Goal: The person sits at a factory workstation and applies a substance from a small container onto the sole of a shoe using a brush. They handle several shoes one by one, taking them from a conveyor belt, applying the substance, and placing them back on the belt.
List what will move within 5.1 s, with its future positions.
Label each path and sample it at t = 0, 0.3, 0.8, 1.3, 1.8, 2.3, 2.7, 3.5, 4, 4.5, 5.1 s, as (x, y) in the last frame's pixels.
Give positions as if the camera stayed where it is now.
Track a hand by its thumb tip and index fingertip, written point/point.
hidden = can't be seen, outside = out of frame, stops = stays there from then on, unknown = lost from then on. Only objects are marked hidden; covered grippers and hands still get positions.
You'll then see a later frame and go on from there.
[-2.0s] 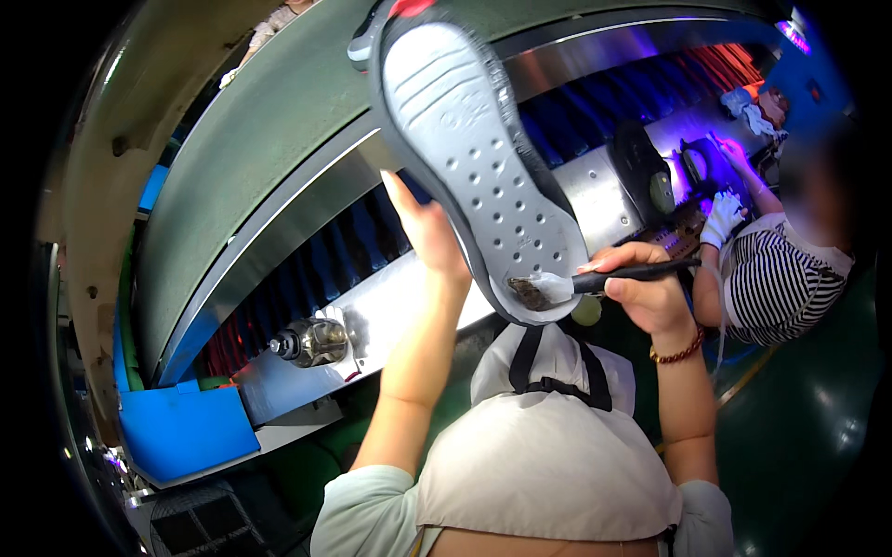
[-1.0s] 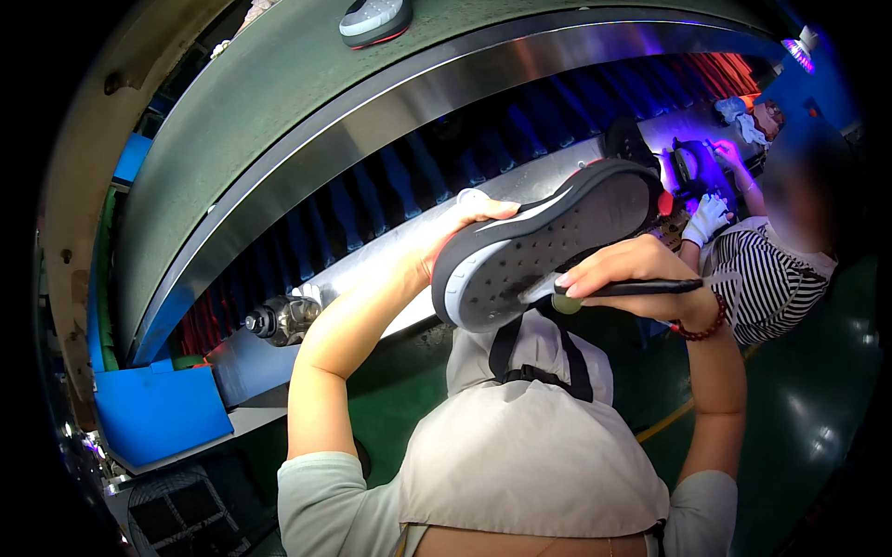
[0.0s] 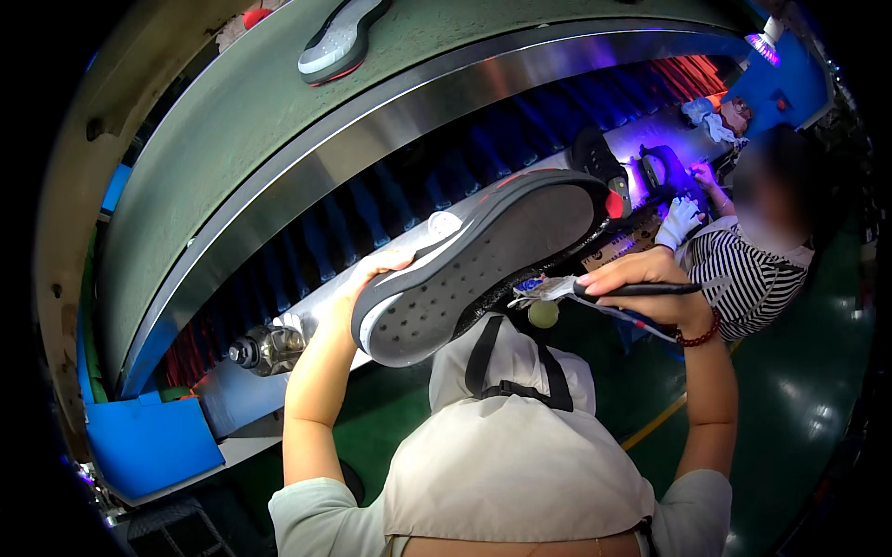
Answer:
glue brush with black handle and hose: (592, 288) (588, 265) (588, 219) (646, 256) (602, 275) (626, 296) (588, 266) (568, 264) (465, 243) (426, 255) (451, 281)
grey and black shoe sole with red tip: (481, 265) (489, 260) (502, 249) (512, 119) outside stops
grey and black shoe sole with red tip: hidden hidden outside outside outside outside (609, 21) (481, 189) (410, 278) (451, 302) (455, 313)
left hand: (400, 248)/(428, 250) (415, 242)/(447, 246) (465, 245)/(490, 250) (444, 107)/(496, 107) (480, 0)/(502, 21) (612, 10)/(607, 6) (574, 37)/(558, 27) (426, 295)/(448, 241) (331, 274)/(395, 239) (362, 284)/(419, 239) (358, 281)/(425, 236)
right hand: (602, 303)/(595, 290) (599, 284)/(590, 270) (587, 226)/(580, 215) (661, 270)/(652, 253) (615, 280)/(611, 269) (630, 300)/(627, 289) (600, 269)/(592, 257) (563, 262)/(562, 254) (481, 242)/(470, 227) (429, 264)/(422, 246) (467, 299)/(457, 282)

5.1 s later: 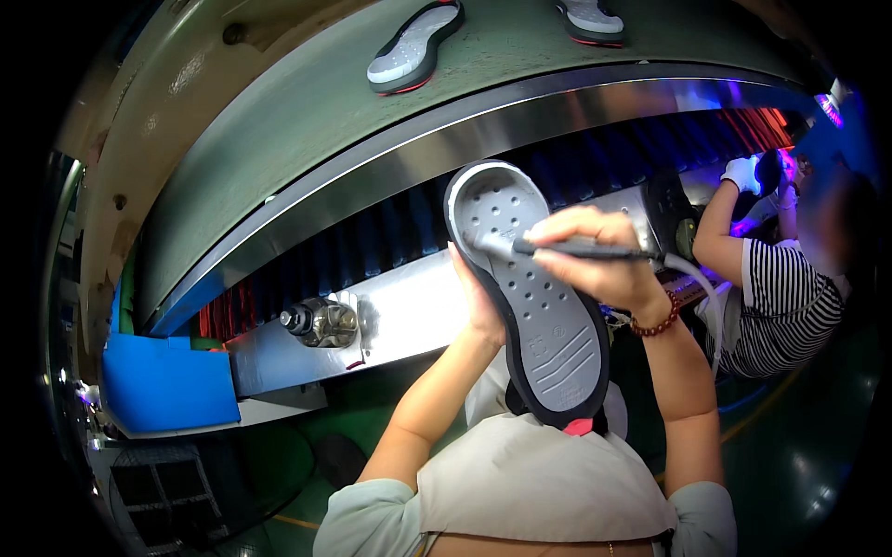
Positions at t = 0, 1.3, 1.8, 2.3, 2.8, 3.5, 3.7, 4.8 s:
glue brush with black handle and hose: (535, 246) (574, 331) (553, 313) (550, 304) (550, 305) (554, 304) (571, 291) (582, 238)
grey and black shoe sole with red tip: (527, 292) (452, 218) (499, 171) (491, 162) (523, 168) (562, 202) (569, 231) (555, 240)
left hand: (438, 248)/(506, 222) (343, 215)/(401, 159) (432, 248)/(492, 211) (427, 229)/(471, 198) (443, 237)/(485, 198) (482, 211)/(523, 205) (499, 220)/(534, 224) (487, 221)/(561, 238)
right hand: (547, 267)/(540, 247) (591, 341)/(582, 323) (574, 320)/(568, 303) (563, 318)/(559, 301) (563, 321)/(559, 300) (575, 316)/(563, 300) (591, 314)/(580, 300) (601, 247)/(594, 231)

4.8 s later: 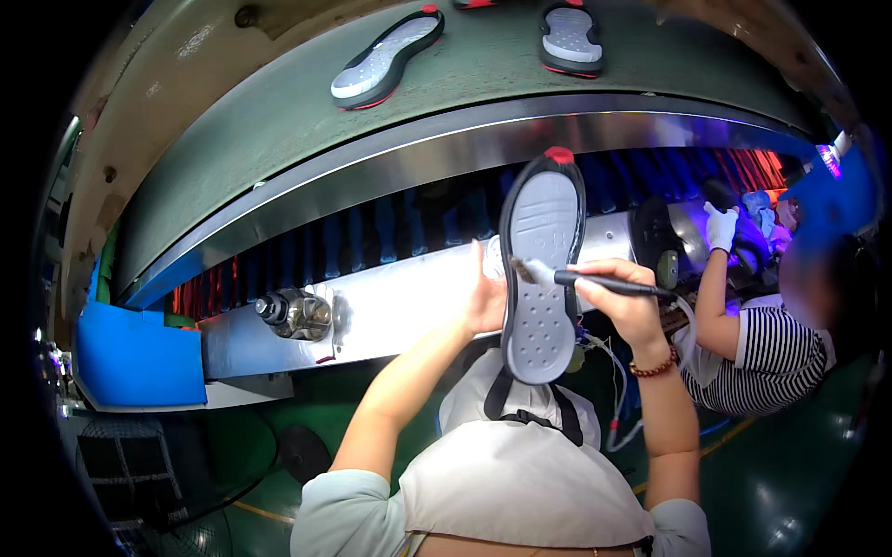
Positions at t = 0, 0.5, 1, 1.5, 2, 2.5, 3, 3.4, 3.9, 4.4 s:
glue brush with black handle and hose: (571, 277) (609, 243) (571, 346) (593, 255) (588, 325) (584, 334) (606, 306) (615, 319) stops
grey and black shoe sole with red tip: (541, 267) (557, 287) (521, 267) (553, 281) (545, 261) (505, 218) (505, 221) (512, 234) (518, 247) (516, 236)
left hand: (476, 237)/(547, 263) (505, 252)/(564, 263) (467, 237)/(527, 239) (484, 242)/(554, 246) (473, 225)/(542, 219) (423, 195)/(510, 161) (415, 208)/(478, 169) (402, 171)/(468, 151) (420, 180)/(462, 175) (396, 182)/(456, 159)
right hand: (588, 289)/(584, 272) (617, 245)/(616, 234) (572, 342)/(568, 328) (593, 285)/(590, 262) (599, 318)/(594, 298) (600, 346)/(598, 330) (619, 318)/(615, 298) (626, 327)/(624, 309) (625, 338)/(624, 322) (625, 330)/(625, 313)

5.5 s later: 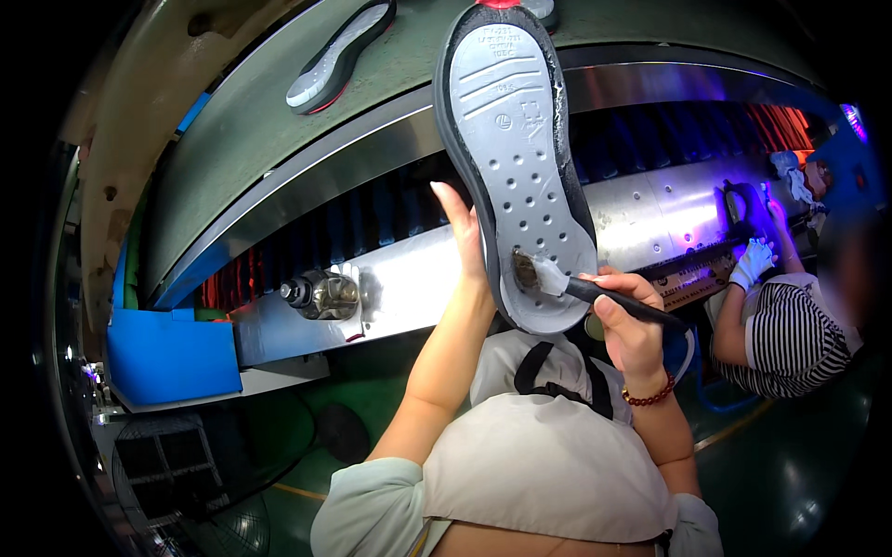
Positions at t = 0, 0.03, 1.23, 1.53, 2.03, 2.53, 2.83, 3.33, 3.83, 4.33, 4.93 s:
glue brush with black handle and hose: (585, 290) (586, 289) (594, 311) (600, 323) (618, 336) (629, 345) (648, 314) (657, 291) (618, 250) (719, 306) (670, 319)
grey and black shoe sole with red tip: (516, 170) (516, 170) (600, 238) (580, 264) (562, 268) (553, 265) (548, 264) (548, 251) (580, 255) (599, 193) outside
left hand: (424, 201)/(516, 165) (423, 203)/(520, 169) (523, 220)/(554, 236) (528, 232)/(555, 250) (487, 234)/(517, 246) (450, 245)/(469, 251) (441, 242)/(461, 248) (449, 237)/(475, 243) (525, 243)/(557, 253) (510, 177)/(549, 195) (563, 195)/(560, 207)
right hand: (597, 307)/(597, 282) (599, 307)/(600, 281) (605, 329)/(596, 313) (611, 339)/(599, 328) (630, 357)/(618, 348) (642, 358)/(634, 348) (655, 337)/(651, 321) (667, 307)/(657, 283) (610, 253)/(615, 241) (736, 319)/(725, 298) (687, 328)/(679, 314)

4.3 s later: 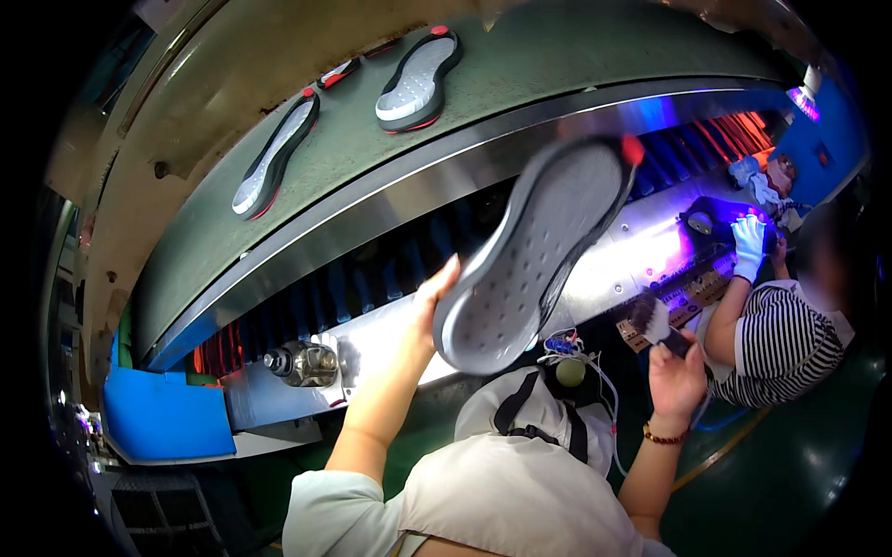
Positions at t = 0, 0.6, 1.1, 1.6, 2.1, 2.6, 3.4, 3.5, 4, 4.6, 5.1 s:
glue brush with black handle and hose: (676, 341) (632, 360) (547, 329) (527, 316) (545, 319) (547, 313) (557, 319) (557, 319) (571, 318) (548, 244) (416, 121)
grey and black shoe sole with red tip: (417, 79) (417, 79) (417, 79) (417, 79) (417, 79) (417, 79) (417, 79) (417, 79) (417, 79) (395, 109) (418, 182)
grey and black shoe sole with red tip: (534, 253) (531, 48) stops
left hand: (446, 252)/(491, 261) (514, 255)/(512, 267) (410, 389)/(409, 389) (401, 379)/(406, 373) (425, 380)/(431, 370) (417, 383)/(423, 373) (432, 367)/(437, 371) (441, 363)/(445, 368) (394, 264)/(383, 245) (392, 141)/(315, 136) (431, 269)/(338, 253)
right hand: (697, 350)/(682, 332) (651, 366)/(642, 354) (566, 331)/(558, 321) (548, 320)/(539, 308) (562, 331)/(561, 314) (572, 335)/(561, 310) (587, 338)/(574, 312) (586, 338)/(574, 313) (596, 333)/(584, 312) (574, 254)/(560, 230) (413, 132)/(408, 108)

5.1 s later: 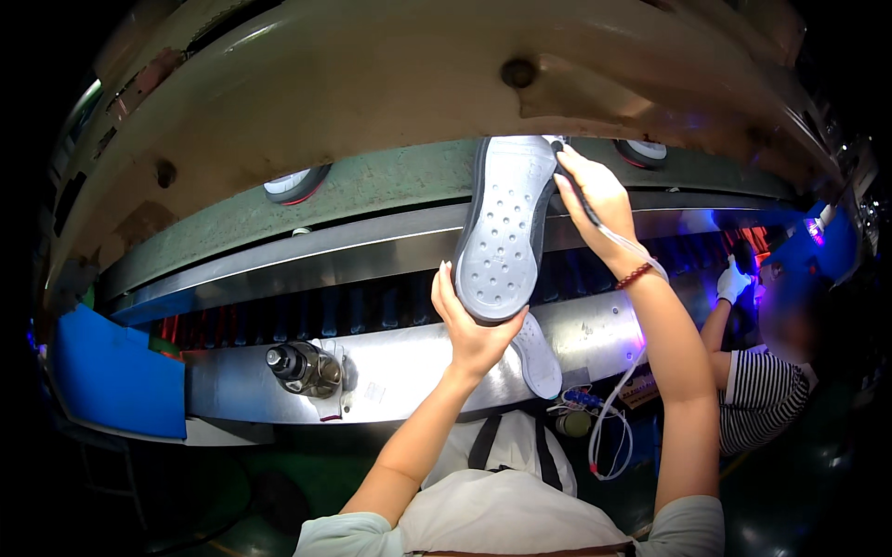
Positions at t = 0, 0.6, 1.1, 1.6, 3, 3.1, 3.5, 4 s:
glue brush with black handle and hose: (569, 174) (526, 200) (509, 215) (527, 246) (556, 256) (534, 261) (656, 305) (607, 464)
grey and black shoe sole with red tip: (507, 220) (499, 225) (498, 211) (503, 215) (505, 212) (506, 211) (508, 174) (534, 127)
left hand: (518, 308)/(439, 266) (525, 304)/(452, 252) (523, 302)/(449, 249) (514, 301)/(444, 252) (519, 300)/(444, 247) (515, 297)/(443, 245) (491, 230)/(432, 195) (589, 315)/(591, 315)
right hand: (562, 182)/(564, 159) (523, 214)/(519, 193) (507, 245)/(503, 218) (541, 271)/(532, 255) (578, 253)/(569, 251) (548, 259)/(544, 251) (667, 324)/(667, 306) (595, 465)/(597, 453)

